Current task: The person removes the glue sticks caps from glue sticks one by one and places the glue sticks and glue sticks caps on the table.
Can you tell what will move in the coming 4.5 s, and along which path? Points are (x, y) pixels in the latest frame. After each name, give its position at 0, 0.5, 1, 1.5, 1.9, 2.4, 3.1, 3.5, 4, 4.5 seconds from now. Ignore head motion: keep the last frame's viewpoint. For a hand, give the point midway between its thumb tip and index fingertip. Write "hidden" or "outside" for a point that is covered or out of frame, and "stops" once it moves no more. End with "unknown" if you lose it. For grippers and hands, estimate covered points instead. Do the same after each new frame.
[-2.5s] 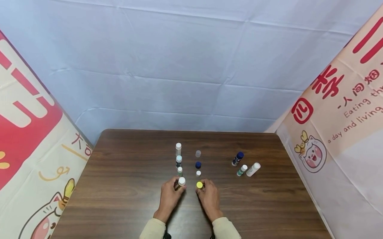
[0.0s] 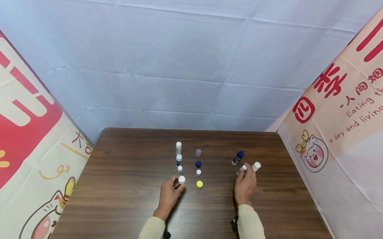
green glue stick: (240, 172) (230, 169) (215, 170) (203, 168) (194, 169) (189, 175) (176, 168) (166, 167) (168, 170) (168, 171)
small white cap: (244, 168) (238, 168) (225, 167) (213, 165) (206, 166) (199, 171) (207, 162) (209, 166) (207, 171) (206, 172)
left hand: (188, 182) (188, 182) (188, 181) (187, 179) (190, 174) (199, 175) (183, 169) (174, 167) stops
right hand: (247, 166) (242, 167) (228, 166) (216, 164) (209, 165) (203, 170) (211, 161) (213, 165) (210, 170) (210, 171)

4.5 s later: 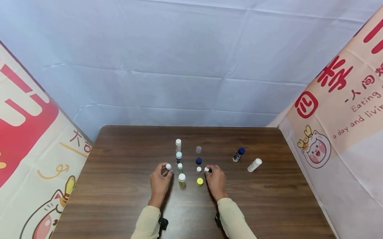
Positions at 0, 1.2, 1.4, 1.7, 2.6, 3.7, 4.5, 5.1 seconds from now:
dark blue glue stick: (237, 157) (237, 157) (237, 157) (237, 157) (237, 156) (235, 157) (225, 155) (215, 153)
dark blue cap: (241, 151) (241, 151) (241, 151) (241, 151) (241, 151) (240, 153) (234, 152) (226, 150)
right hand: (210, 169) (212, 168) (215, 168) (224, 164) (244, 154) (243, 153) (239, 151) (231, 149)

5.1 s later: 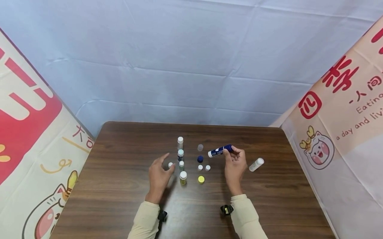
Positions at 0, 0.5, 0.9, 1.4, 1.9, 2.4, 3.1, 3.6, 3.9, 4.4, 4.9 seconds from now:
dark blue glue stick: (216, 152) (205, 154) (196, 158) (191, 160) (191, 159) (189, 169) (188, 167) (171, 153) (166, 152) stops
dark blue cap: (228, 149) (217, 147) (208, 149) (200, 151) (198, 152) (196, 152) (203, 148) (210, 151) (210, 154) (210, 156) (208, 158)
left hand: (176, 159) (187, 156) (198, 156) (202, 157) (200, 158) (197, 161) (194, 163) (176, 153) (171, 152) stops
right hand: (233, 148) (222, 147) (212, 149) (204, 151) (203, 151) (201, 152) (208, 148) (214, 151) (214, 153) (214, 155) (213, 157)

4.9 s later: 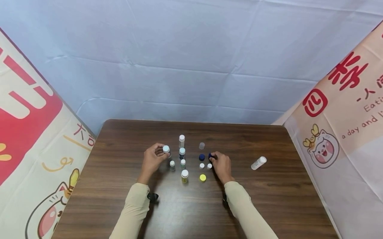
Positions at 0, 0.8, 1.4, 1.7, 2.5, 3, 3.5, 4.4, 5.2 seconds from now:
white glue stick: (257, 165) (257, 165) (257, 165) (257, 165) (257, 165) (256, 164) (256, 163) (237, 153) (213, 151)
translucent cap: (263, 160) (263, 160) (263, 160) (263, 160) (262, 160) (262, 159) (262, 160) (248, 148) (224, 145)
right hand: (215, 156) (215, 157) (215, 156) (217, 155) (255, 155) (264, 158) (264, 159) (252, 147) (228, 144)

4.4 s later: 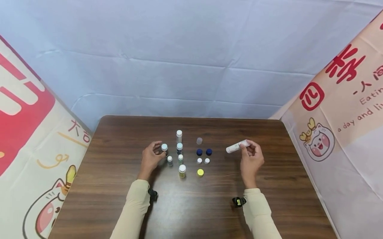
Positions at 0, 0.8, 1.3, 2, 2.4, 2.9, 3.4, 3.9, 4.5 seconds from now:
white glue stick: (234, 148) (209, 146) (197, 149) (188, 150) (187, 150) (186, 145) (171, 135) (163, 133) (162, 134)
translucent cap: (245, 143) (221, 140) (208, 141) (198, 143) (196, 142) (200, 138) (209, 136) (210, 138) (208, 139)
left hand: (169, 148) (175, 145) (191, 148) (198, 147) (196, 148) (193, 146) (177, 137) (169, 133) (168, 133)
right hand: (249, 142) (225, 139) (212, 141) (201, 142) (201, 142) (205, 137) (214, 135) stops

